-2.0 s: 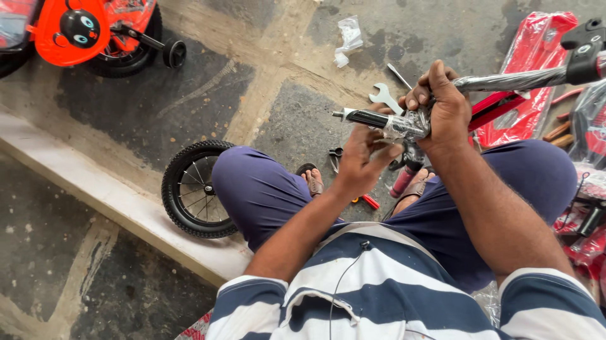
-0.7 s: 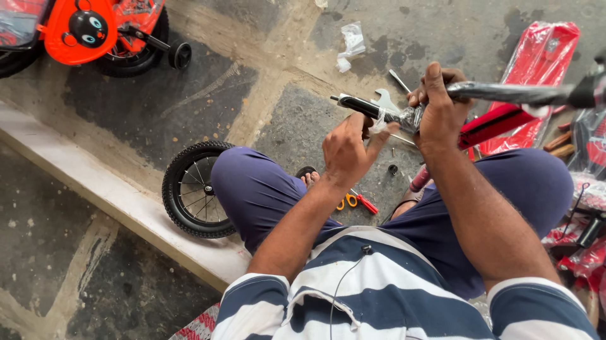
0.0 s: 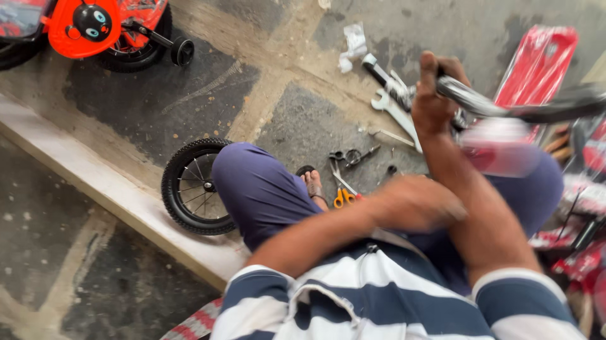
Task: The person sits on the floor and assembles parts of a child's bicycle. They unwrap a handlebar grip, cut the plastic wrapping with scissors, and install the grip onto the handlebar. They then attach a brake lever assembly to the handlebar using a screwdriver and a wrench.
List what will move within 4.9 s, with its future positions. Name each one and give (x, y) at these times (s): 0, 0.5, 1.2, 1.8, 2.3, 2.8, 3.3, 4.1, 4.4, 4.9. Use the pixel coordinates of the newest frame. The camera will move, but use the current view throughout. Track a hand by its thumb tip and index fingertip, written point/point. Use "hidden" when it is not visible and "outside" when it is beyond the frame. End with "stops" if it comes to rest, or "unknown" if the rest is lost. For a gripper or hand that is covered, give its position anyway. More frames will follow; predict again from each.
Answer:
bicycle handlebar with red pad: (454, 102) (457, 101) (459, 107) (460, 113) (453, 108) (453, 110) (479, 104) (463, 106) (461, 109) (453, 111)
left hand: (418, 196)/(420, 193) (412, 130)/(391, 103) (382, 103)/(390, 105) (379, 124)/(384, 150) (390, 123)/(380, 121) (379, 123)/(383, 143) (398, 149)/(381, 115) (396, 121)/(391, 124) (388, 134)/(397, 132) (395, 153)/(387, 146)
right hand: (426, 56)/(428, 73) (460, 51)/(446, 69) (460, 57)/(443, 77) (430, 88)/(421, 107) (394, 92)/(394, 107) (411, 78)/(414, 93) (500, 47)/(479, 66) (444, 71)/(430, 93) (426, 90)/(415, 107) (392, 101)/(394, 113)

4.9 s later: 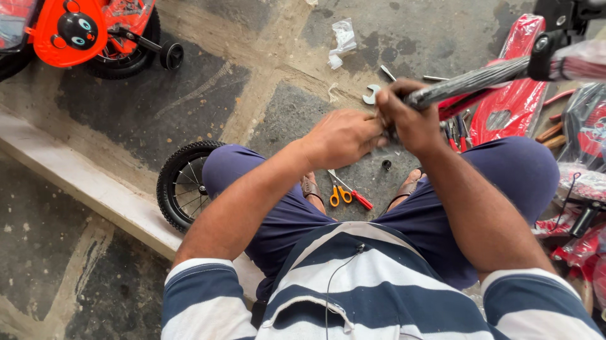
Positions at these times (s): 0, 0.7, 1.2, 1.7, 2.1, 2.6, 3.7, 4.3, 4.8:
bicycle handlebar with red pad: (440, 99) (483, 76) (463, 80) (447, 86) (365, 29) (315, 13) (291, 49) (313, 45) (285, 59)
black plastic clamp bracket: (335, 144) (335, 144) (335, 144) (335, 144) (335, 144) (335, 144) (335, 144) (353, 130) (357, 108)
left hand: (383, 143)/(375, 136) (377, 150)/(389, 130) (382, 117)/(392, 95) (399, 146)/(370, 116) (352, 87)/(335, 83) (290, 56)/(321, 73) (281, 55)/(298, 85) (299, 56)/(314, 87) (299, 71)/(305, 95)
right hand: (379, 90)/(382, 103) (454, 25)/(447, 46) (404, 54)/(397, 71) (387, 59)/(381, 79) (352, 105)/(372, 56) (364, 140)/(367, 122) (384, 171)/(392, 157) (347, 162)/(338, 148) (349, 141)/(349, 126)

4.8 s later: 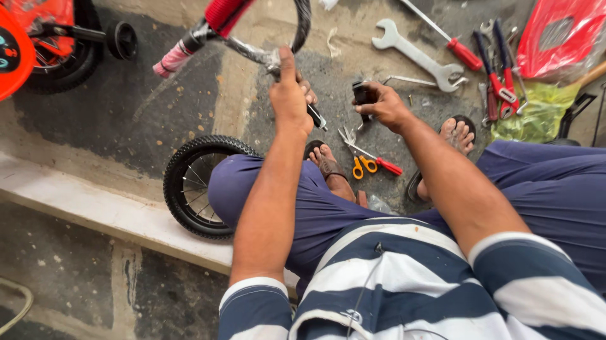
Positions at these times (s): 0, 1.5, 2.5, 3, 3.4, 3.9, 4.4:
bicycle handlebar with red pad: (260, 42) (296, 93) stops
black plastic clamp bracket: (363, 98) (482, 152) (350, 189) (336, 172) (377, 109) (326, 65) (305, 98)
orange-handled scissors: (360, 159) (360, 159) (360, 159) (360, 159) (360, 159) (366, 144) (386, 168)
small red-handled screwdriver: (378, 161) (378, 161) (378, 161) (378, 161) (379, 156) (395, 141) (395, 141)
left hand: (281, 54)/(296, 79) (362, 44)/(350, 39) (359, 114)/(383, 81) (337, 96)/(345, 92) (356, 84)/(350, 71) (364, 72)/(340, 56) (360, 84)/(340, 65)
right hand: (358, 110)/(355, 90) (482, 95)/(418, 78) (375, 146)/(374, 137) (423, 92)/(430, 84) (391, 177)/(385, 167) (369, 168)/(368, 163) (395, 162)/(398, 160)

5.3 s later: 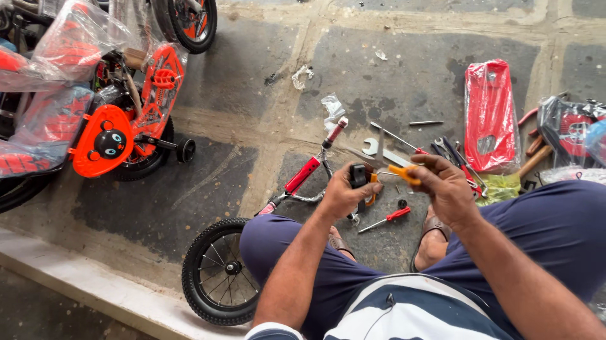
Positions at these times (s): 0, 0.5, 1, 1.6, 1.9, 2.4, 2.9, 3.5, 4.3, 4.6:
black plastic clamp bracket: (359, 179) (361, 182) (366, 183) (341, 168) (338, 166) (345, 169) (352, 172) (352, 170) (356, 172) (357, 171)
orange-handled scissors: (388, 169) (399, 161) (401, 161) (427, 152) (388, 167) (375, 164) (374, 171) (380, 171) (386, 168) (387, 173)
left hand: (379, 187)/(373, 171) (382, 190)/(377, 176) (387, 191)/(383, 177) (363, 171)/(354, 158) (356, 166)/(348, 151) (364, 174)/(358, 158) (364, 179)/(358, 164) (364, 175)/(356, 160) stops
right hand: (420, 170)/(414, 160) (415, 166)/(406, 162) (399, 172)/(389, 167) (421, 166)/(414, 163) (414, 195)/(412, 180) (403, 186)/(402, 172) (405, 186)/(398, 173) (400, 197)/(402, 185) (404, 218)/(407, 180) (409, 198)/(405, 184)

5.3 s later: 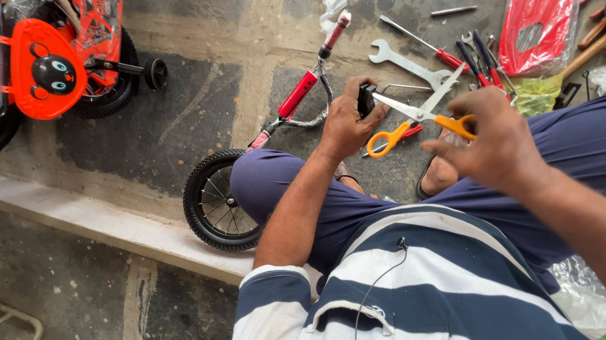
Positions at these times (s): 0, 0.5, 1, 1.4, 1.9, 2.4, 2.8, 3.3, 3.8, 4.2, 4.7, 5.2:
black plastic clamp bracket: (365, 100) (364, 101) (349, 96) (350, 112) (341, 102) (360, 110) (370, 116) (371, 116) (375, 118) (385, 116) (387, 125) (388, 131)
orange-handled scissors: (420, 115) (419, 114) (434, 121) (431, 134) (427, 143) (427, 136) (421, 136) (421, 135) (428, 137) (443, 134) (446, 150) (447, 162)
left hand: (387, 105)/(373, 84) (385, 104)/(370, 83) (374, 95)/(361, 80) (372, 111)/(363, 90) (364, 103)/(349, 85) (383, 118)/(376, 86) (391, 130)/(390, 96) (393, 126)/(388, 97) (394, 122)/(387, 91) (393, 124)/(395, 100) (399, 138)/(402, 115) (399, 142)/(406, 120)
right hand: (437, 148)/(460, 113) (435, 159)/(451, 121) (485, 118)/(459, 127) (477, 140)/(456, 136) (467, 155)/(449, 145) (467, 148)/(454, 136) (453, 157)/(446, 140) (434, 172)/(450, 135) (441, 149)/(433, 153) (434, 172)/(459, 142) (467, 155)/(460, 149) (447, 177)/(450, 161)

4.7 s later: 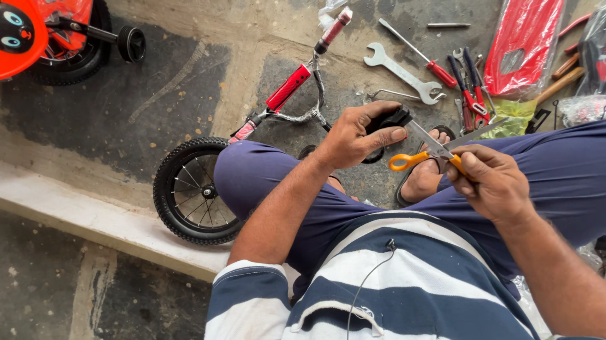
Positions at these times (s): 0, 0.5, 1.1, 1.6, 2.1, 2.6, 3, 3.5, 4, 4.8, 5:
black plastic clamp bracket: (388, 121) (389, 127) (393, 129) (396, 133) (393, 132) (392, 133) (398, 136) (398, 136) (393, 131) stops
orange-handled scissors: (438, 151) (439, 164) (447, 162) (449, 167) (451, 161) (444, 163) (445, 179) (451, 173) (447, 163) (441, 166) (446, 175)
left hand: (401, 135)/(403, 112) (400, 139)/(406, 117) (406, 143)/(408, 118) (409, 148)/(411, 123) (408, 146)/(407, 121) (407, 148)/(407, 123) (411, 152)/(414, 127) (411, 151)/(413, 125) (409, 148)/(408, 121) stops
right hand: (457, 158)/(451, 152) (437, 177)/(442, 162) (454, 169)/(439, 175) (461, 157)/(445, 170) (455, 168)/(462, 161) (458, 166)/(463, 165) (454, 175)/(444, 191) (452, 173)/(464, 166) (442, 182)/(471, 166) (455, 179)/(445, 168) (472, 176)/(450, 178)

